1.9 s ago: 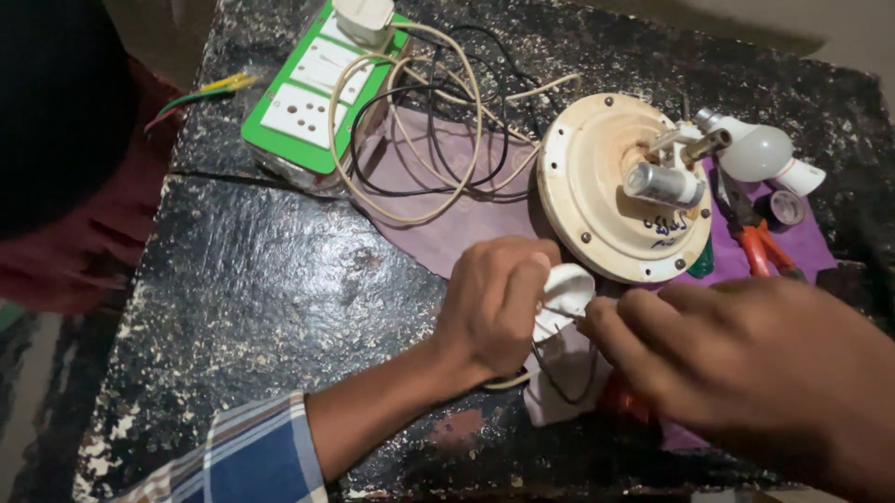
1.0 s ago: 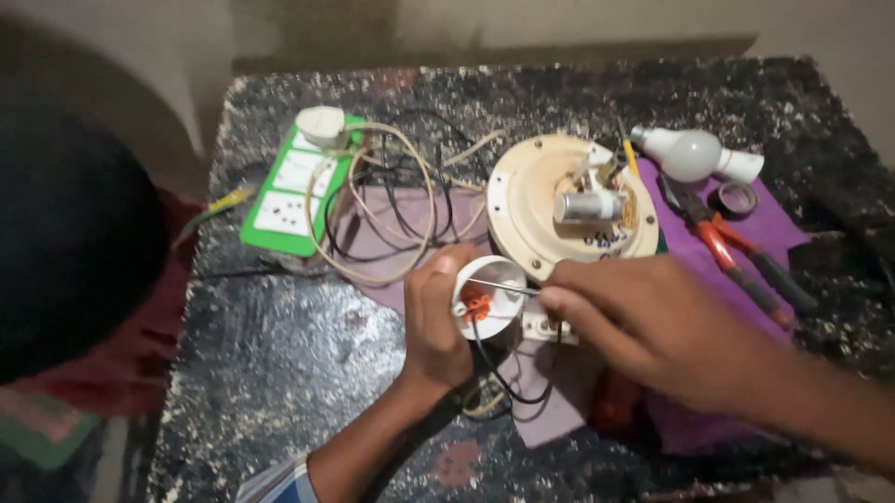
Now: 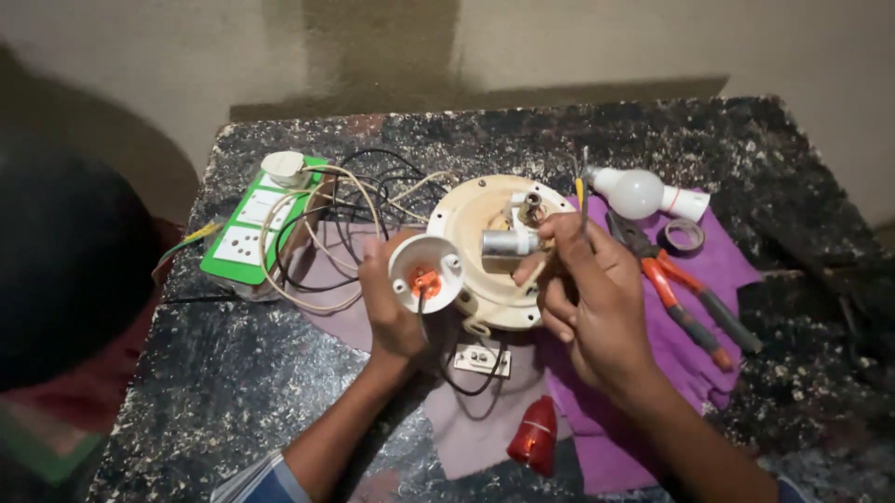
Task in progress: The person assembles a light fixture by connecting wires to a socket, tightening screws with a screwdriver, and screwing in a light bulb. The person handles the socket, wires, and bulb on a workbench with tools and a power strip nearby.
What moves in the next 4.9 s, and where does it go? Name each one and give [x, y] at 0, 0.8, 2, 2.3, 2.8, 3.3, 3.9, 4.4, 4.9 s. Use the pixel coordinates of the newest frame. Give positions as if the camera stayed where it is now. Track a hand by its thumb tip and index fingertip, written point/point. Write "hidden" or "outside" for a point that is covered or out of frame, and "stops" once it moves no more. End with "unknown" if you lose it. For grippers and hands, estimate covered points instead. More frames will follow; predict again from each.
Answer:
white bulb socket with orange terminals: [425, 274] [402, 276] [410, 277] [404, 273] [402, 275] [416, 287] [428, 296] [439, 295] [427, 291]
screwdriver with green handle and bare metal shaft: [562, 265] [513, 330] [463, 326] [490, 326] [561, 320] [563, 311] [453, 401] [446, 406] [524, 334]
short beige wire: [529, 282] [500, 376] [452, 386] [457, 358] [505, 335] [497, 310] [442, 323] [435, 337] [491, 306]
short black wire: [450, 381] [425, 369] [422, 348] [432, 359] [439, 363] [444, 373] [445, 364] [445, 365] [456, 367]
left hand: [373, 248]/[443, 263] [361, 256]/[395, 251] [361, 256]/[402, 249] [352, 255]/[394, 247] [353, 260]/[382, 243] [396, 281]/[377, 247] [403, 284]/[401, 253] [394, 262]/[434, 268] [387, 254]/[435, 259]
right hand: [568, 229]/[537, 246] [494, 304]/[461, 299] [455, 350]/[456, 364] [466, 327]/[457, 352] [560, 270]/[526, 226] [510, 315]/[507, 317] [452, 343]/[444, 313] [466, 376]/[432, 333] [488, 315]/[488, 305]

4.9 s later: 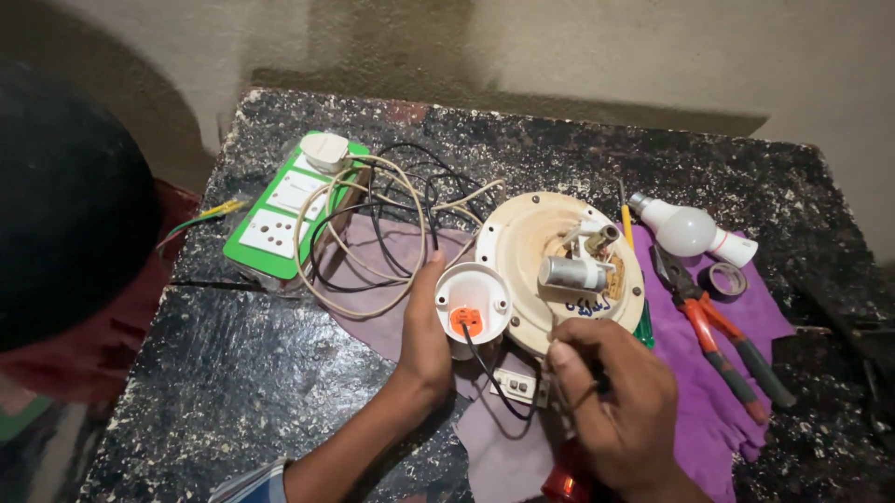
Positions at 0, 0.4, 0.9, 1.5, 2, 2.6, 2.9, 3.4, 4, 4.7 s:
white bulb socket with orange terminals: [473, 305] [477, 310] [507, 317] [525, 327] [521, 318] [523, 323] [525, 333] [507, 305] [471, 273] [478, 282]
short beige wire: [552, 335] [536, 329] [577, 363] [587, 362] [573, 374] [535, 348] [547, 408] [539, 392] [474, 373] [464, 388]
short black wire: [498, 391] [501, 395] [524, 389] [546, 396] [532, 368] [532, 350] [559, 414] [552, 390] [495, 385] [487, 383]
left hand: [435, 260]/[485, 272] [438, 270]/[471, 272] [472, 301]/[495, 280] [486, 301]/[525, 313] [474, 298]/[525, 306] [527, 350]/[529, 292] [552, 370]/[528, 285] [535, 342]/[505, 261] [480, 295]/[450, 208] [485, 308]/[470, 210]
right hand: [558, 349]/[559, 338] [541, 346]/[562, 314] [552, 349]/[560, 332] [558, 348]/[570, 335] [547, 354]/[557, 335] [553, 358]/[555, 333] [578, 365]/[580, 321] [629, 323]/[606, 285] [536, 353]/[512, 343] [572, 337]/[548, 284]

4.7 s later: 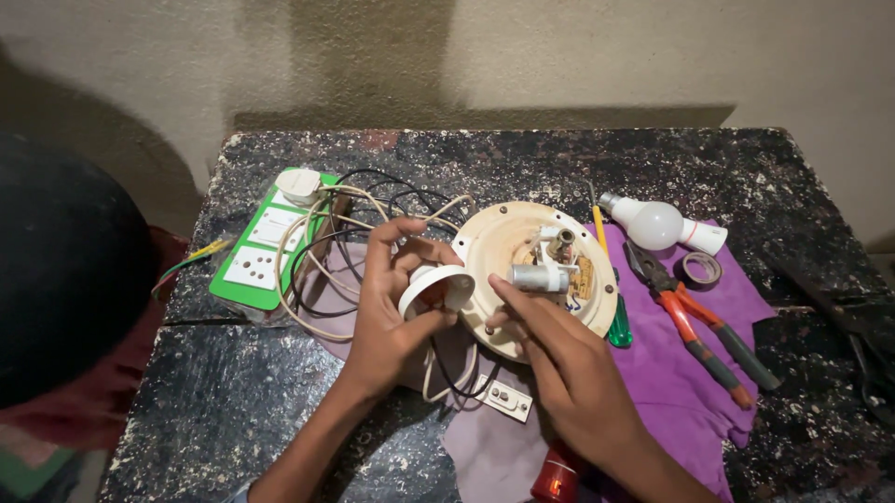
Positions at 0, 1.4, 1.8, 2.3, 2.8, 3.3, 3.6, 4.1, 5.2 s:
white bulb socket with orange terminals: [436, 292] [457, 310] [465, 305] [467, 311] [464, 316] [465, 322] [466, 319] [467, 319] [470, 326]
screwdriver with green handle and bare metal shaft: hidden [532, 380] [542, 375] [535, 382] [528, 403] [536, 379] [543, 375] [555, 369] [555, 371]
short beige wire: [432, 395] [468, 396] [487, 393] [493, 402] [487, 392] [497, 394] [501, 399] [498, 392] [496, 368]
short black wire: [454, 388] [471, 335] [476, 327] [478, 331] [471, 334] [469, 339] [471, 338] stops
left hand: [447, 316]/[421, 225] [465, 342]/[452, 265] [482, 347]/[451, 257] [495, 349]/[454, 256] [483, 350]/[451, 260] [482, 353]/[464, 271] [483, 354]/[471, 278] [489, 350]/[447, 276] [484, 360]/[446, 283]
right hand: [529, 334]/[502, 286] [496, 361]/[496, 366] [489, 371]/[496, 354] [485, 388]/[485, 371] [496, 355]/[490, 382] [497, 359]/[500, 366] [501, 355]/[500, 351] [498, 358]/[503, 330] [498, 350]/[530, 345]

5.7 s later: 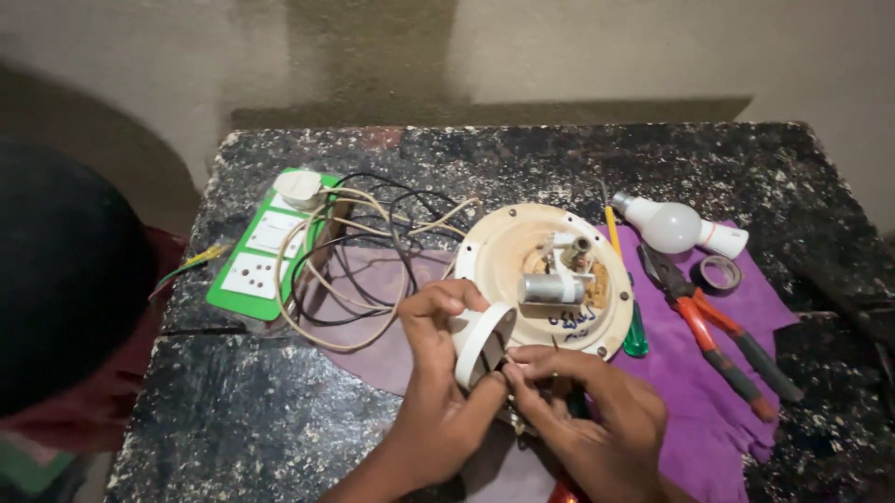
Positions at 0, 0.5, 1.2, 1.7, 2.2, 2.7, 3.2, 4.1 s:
white bulb socket with orange terminals: [481, 344] [484, 346] [468, 334] [466, 331] [467, 332] [475, 332] [480, 331] [500, 351]
screwdriver with green handle and bare metal shaft: [573, 400] [573, 405] [581, 397] [580, 374] [539, 385] [644, 339] [616, 358] [616, 358]
short beige wire: [516, 422] [512, 420] [499, 407] [495, 407] [492, 404] [497, 406] [505, 416] [511, 437]
short black wire: [488, 363] [485, 363] [506, 425] [501, 427] [491, 420] [503, 426] [513, 432] [524, 442]
left hand: [496, 376]/[459, 301] [489, 379]/[465, 300] [478, 352]/[446, 291] [471, 353]/[446, 290] [473, 354]/[449, 292] [478, 357]/[458, 295] [488, 357]/[462, 289] [504, 378]/[483, 301]
right hand: [511, 374]/[535, 359] [512, 378]/[543, 375] [549, 389]/[557, 383] [579, 371]/[558, 289] [563, 396]/[549, 322] [592, 339]/[539, 335] [554, 356]/[590, 325] [556, 358]/[613, 319]

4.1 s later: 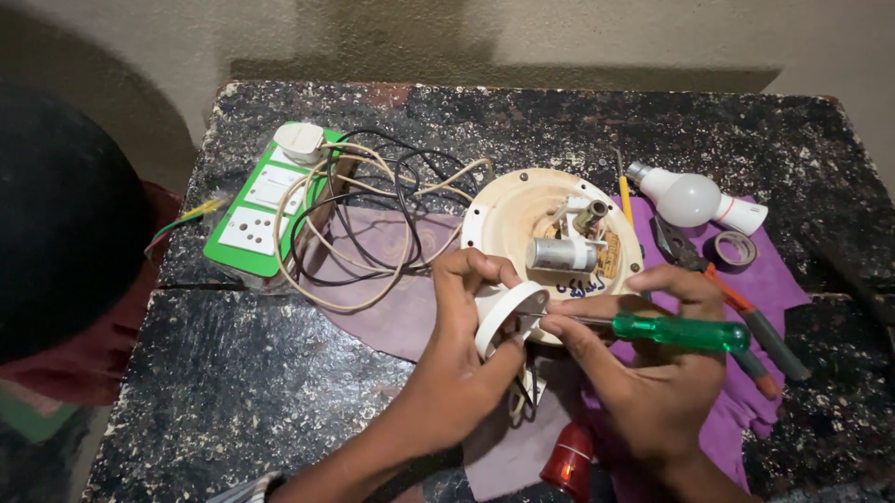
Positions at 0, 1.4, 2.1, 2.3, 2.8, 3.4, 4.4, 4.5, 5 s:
white bulb socket with orange terminals: [509, 319] [494, 303] [505, 309] [508, 308] [505, 316] stops
screwdriver with green handle and bare metal shaft: [626, 327] [668, 342] [623, 334] [623, 333] [618, 349] [603, 349] [542, 325] [547, 323] [544, 340]
short beige wire: [517, 402] [510, 393] [522, 393] [522, 382] [510, 398] stops
short black wire: [530, 408] [524, 396] [533, 391] [534, 390] [522, 393] [521, 397] [530, 402] stops
left hand: [512, 345]/[493, 268] [504, 324]/[474, 249] [519, 335]/[490, 257] [515, 338]/[490, 259] stops
right hand: [565, 327]/[626, 287] [642, 339]/[618, 325] [627, 356]/[676, 325] [619, 292]/[651, 267] [672, 335]/[640, 305] [597, 349]/[625, 320] [558, 345]/[598, 290] [567, 352]/[601, 309] [572, 376]/[615, 320]

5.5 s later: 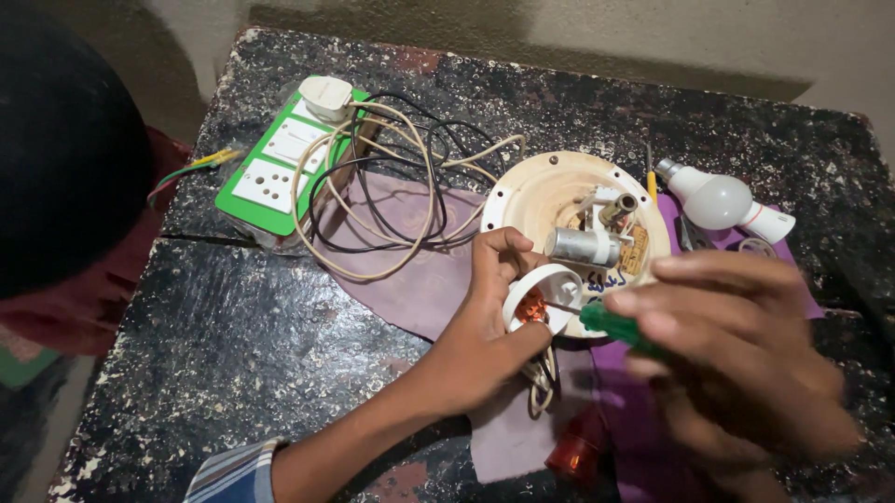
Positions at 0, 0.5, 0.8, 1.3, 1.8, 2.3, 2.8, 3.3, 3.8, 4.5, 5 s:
screwdriver with green handle and bare metal shaft: [597, 316] [602, 312] [607, 332] [597, 310] [604, 326] [602, 329] [612, 331] [595, 312] [595, 328] [607, 331] [594, 321]
right hand: [662, 363]/[659, 319] [650, 351]/[645, 311] [632, 395]/[658, 314] [667, 324]/[652, 292] [601, 363]/[656, 323] [580, 370]/[634, 289] [606, 385]/[611, 272] [655, 329]/[649, 285] [604, 402]/[655, 335] [600, 392]/[646, 316] [626, 341]/[644, 315]

